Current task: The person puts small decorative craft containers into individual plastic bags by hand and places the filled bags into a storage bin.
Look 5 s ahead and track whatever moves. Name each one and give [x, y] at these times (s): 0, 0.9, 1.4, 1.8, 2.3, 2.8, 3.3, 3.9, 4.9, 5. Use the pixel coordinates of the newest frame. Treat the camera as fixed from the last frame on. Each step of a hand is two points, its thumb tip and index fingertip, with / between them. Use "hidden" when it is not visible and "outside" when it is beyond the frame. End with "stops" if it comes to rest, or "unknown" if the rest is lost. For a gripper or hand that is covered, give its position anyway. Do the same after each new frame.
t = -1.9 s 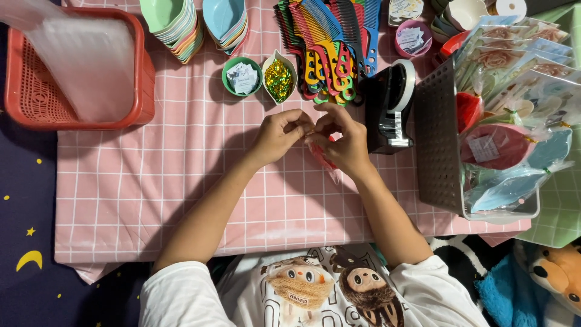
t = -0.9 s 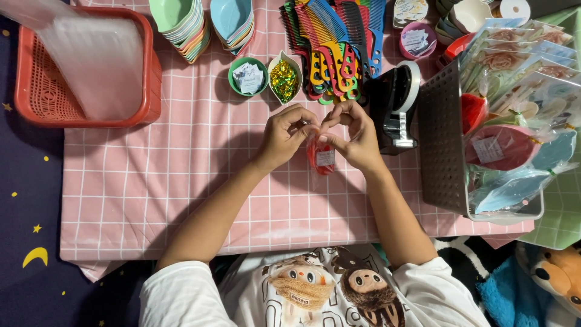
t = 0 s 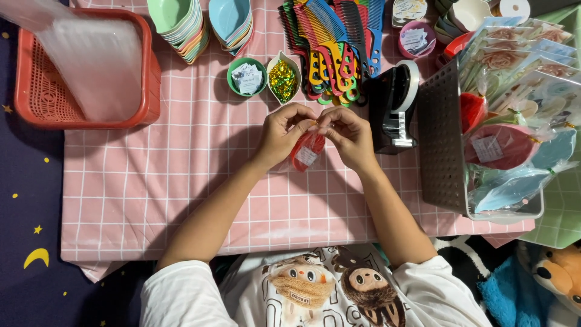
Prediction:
right hand: [315, 128]/[320, 126] [315, 128]/[318, 126] [319, 122]/[322, 116] [320, 124]/[322, 116] [315, 123]/[319, 115] [318, 121]/[322, 115] [319, 121]/[321, 118] [320, 120]/[323, 115] [328, 112]/[326, 105] [326, 114]/[323, 108]

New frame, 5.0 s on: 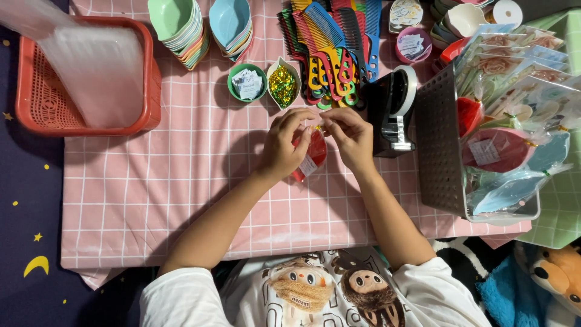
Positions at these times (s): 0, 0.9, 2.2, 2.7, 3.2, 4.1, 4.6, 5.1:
red leaf-shaped dish in clear plastic bag: [310, 155] [313, 174] [323, 156] [320, 158] [335, 140] [309, 104] [330, 141] [506, 174]
left hand: [311, 128]/[321, 123] [318, 144]/[313, 144] [308, 121]/[312, 123] [309, 120]/[308, 122] [316, 152]/[308, 155] [299, 116]/[300, 95] [318, 156]/[323, 126] [316, 151]/[324, 135]
right hand: [326, 119]/[323, 113] [317, 131]/[323, 113] [313, 130]/[316, 117] [315, 128]/[321, 113] [346, 110]/[359, 101] [338, 118]/[345, 104] [335, 131]/[339, 107] [540, 181]/[545, 179]

